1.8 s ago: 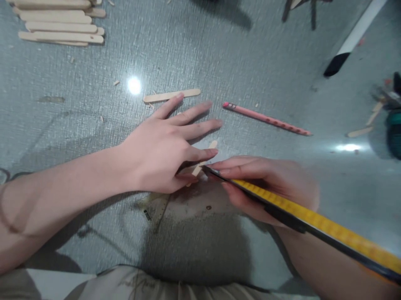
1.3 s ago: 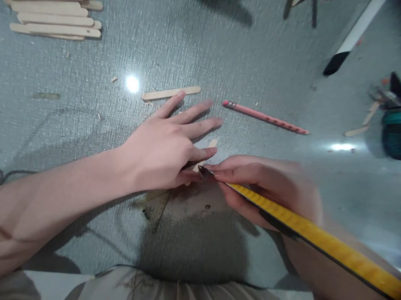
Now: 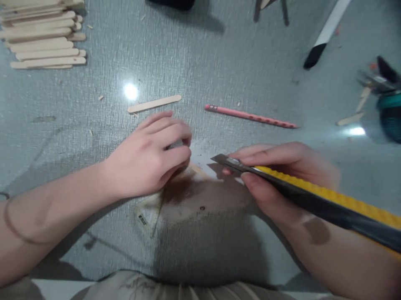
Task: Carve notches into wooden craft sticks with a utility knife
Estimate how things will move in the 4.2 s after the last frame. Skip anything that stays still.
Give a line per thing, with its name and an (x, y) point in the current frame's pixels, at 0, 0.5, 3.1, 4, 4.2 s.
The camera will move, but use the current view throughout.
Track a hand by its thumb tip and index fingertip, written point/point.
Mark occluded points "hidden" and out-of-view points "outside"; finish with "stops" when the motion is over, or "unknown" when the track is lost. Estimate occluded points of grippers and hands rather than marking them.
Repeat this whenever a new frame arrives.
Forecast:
yellow and black utility knife: (301, 195) (307, 200) hidden (277, 217) (269, 224)
notched wooden craft stick: (193, 167) (190, 152) (190, 173) stops
left hand: (185, 159)/(185, 161) (186, 162)/(196, 142) (188, 192)/(207, 151) stops
right hand: (241, 171)/(242, 168) (230, 175)/(232, 165) unknown

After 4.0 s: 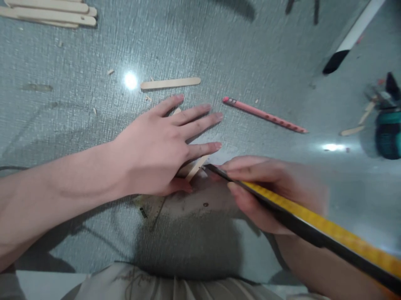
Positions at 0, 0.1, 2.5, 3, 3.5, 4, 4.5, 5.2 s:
yellow and black utility knife: (297, 217) (287, 224) hidden (296, 225) (291, 224) (292, 225) (286, 228) (267, 244)
left hand: (191, 188)/(217, 144) (193, 186)/(218, 144) (195, 185)/(220, 145) (194, 186)/(218, 144) (193, 184)/(219, 144) (188, 185)/(219, 148) (188, 184)/(219, 143) (193, 181)/(206, 149)

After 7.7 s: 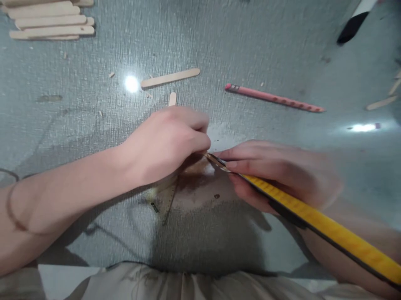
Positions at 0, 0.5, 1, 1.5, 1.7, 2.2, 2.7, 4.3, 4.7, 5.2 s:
yellow and black utility knife: (296, 212) (270, 223) (258, 221) (266, 227) (262, 222) (251, 223) (259, 228) (244, 228) (244, 224) (248, 222)
notched wooden craft stick: (204, 157) (207, 156) (207, 155) (208, 154) (207, 154) (209, 153) (208, 154) (211, 154) stops
right hand: (232, 174)/(224, 176) (221, 183)/(212, 176) (218, 177)/(213, 174) (225, 186)/(220, 186) (224, 183)/(218, 182) (220, 181)/(214, 176) (223, 185)/(222, 189) (222, 185)/(216, 185) (221, 184)/(215, 181) (222, 183)/(213, 178)

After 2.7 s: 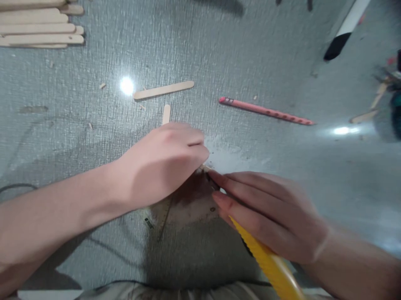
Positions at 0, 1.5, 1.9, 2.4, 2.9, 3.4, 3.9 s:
yellow and black utility knife: (257, 250) (241, 249) (241, 246) (245, 244) (279, 223) (319, 199) (354, 210)
notched wooden craft stick: (204, 168) (207, 169) (208, 168) (208, 168) (212, 171) (211, 174) (215, 177)
left hand: (196, 158)/(187, 173) (201, 158)/(189, 172) (195, 156)/(189, 171) (202, 155)/(191, 171) (203, 158)/(195, 168) (202, 172)/(194, 173) (202, 175)/(202, 172)
right hand: (219, 201)/(218, 205) (218, 201)/(212, 201) (217, 200)/(210, 197) (218, 199)/(209, 194) unknown

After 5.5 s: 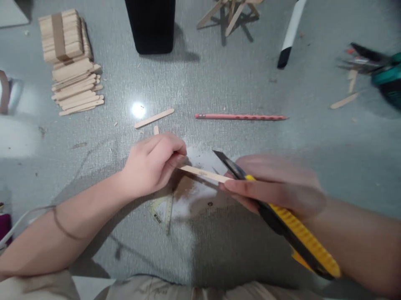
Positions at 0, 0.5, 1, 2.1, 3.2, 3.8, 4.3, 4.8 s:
yellow and black utility knife: (282, 222) (263, 231) (264, 229) (232, 195) (257, 216) (287, 189) (278, 186) (279, 186)
notched wooden craft stick: (206, 174) (204, 183) (204, 179) (191, 162) (196, 169) (199, 172) (198, 171) (197, 169)
left hand: (177, 155)/(183, 159) (178, 152)/(182, 155) (174, 148)/(179, 149) (320, 64)/(306, 42) (182, 160)/(189, 158) (185, 166)/(186, 169) stops
right hand: (221, 183)/(249, 203) (222, 195)/(228, 207) (218, 194)/(232, 208) (200, 184)/(192, 165) (212, 187)/(210, 187) (224, 177)/(214, 172) (218, 174)/(209, 175) (216, 175)/(207, 174)

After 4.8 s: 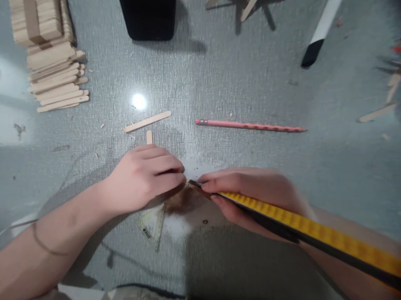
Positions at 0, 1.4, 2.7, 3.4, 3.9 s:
yellow and black utility knife: (288, 223) (289, 228) (286, 225) (280, 232) (286, 223)
right hand: (213, 195)/(203, 195) (216, 196)/(206, 197) (215, 195)/(207, 197) (212, 207)/(203, 203) (215, 198)/(207, 200)

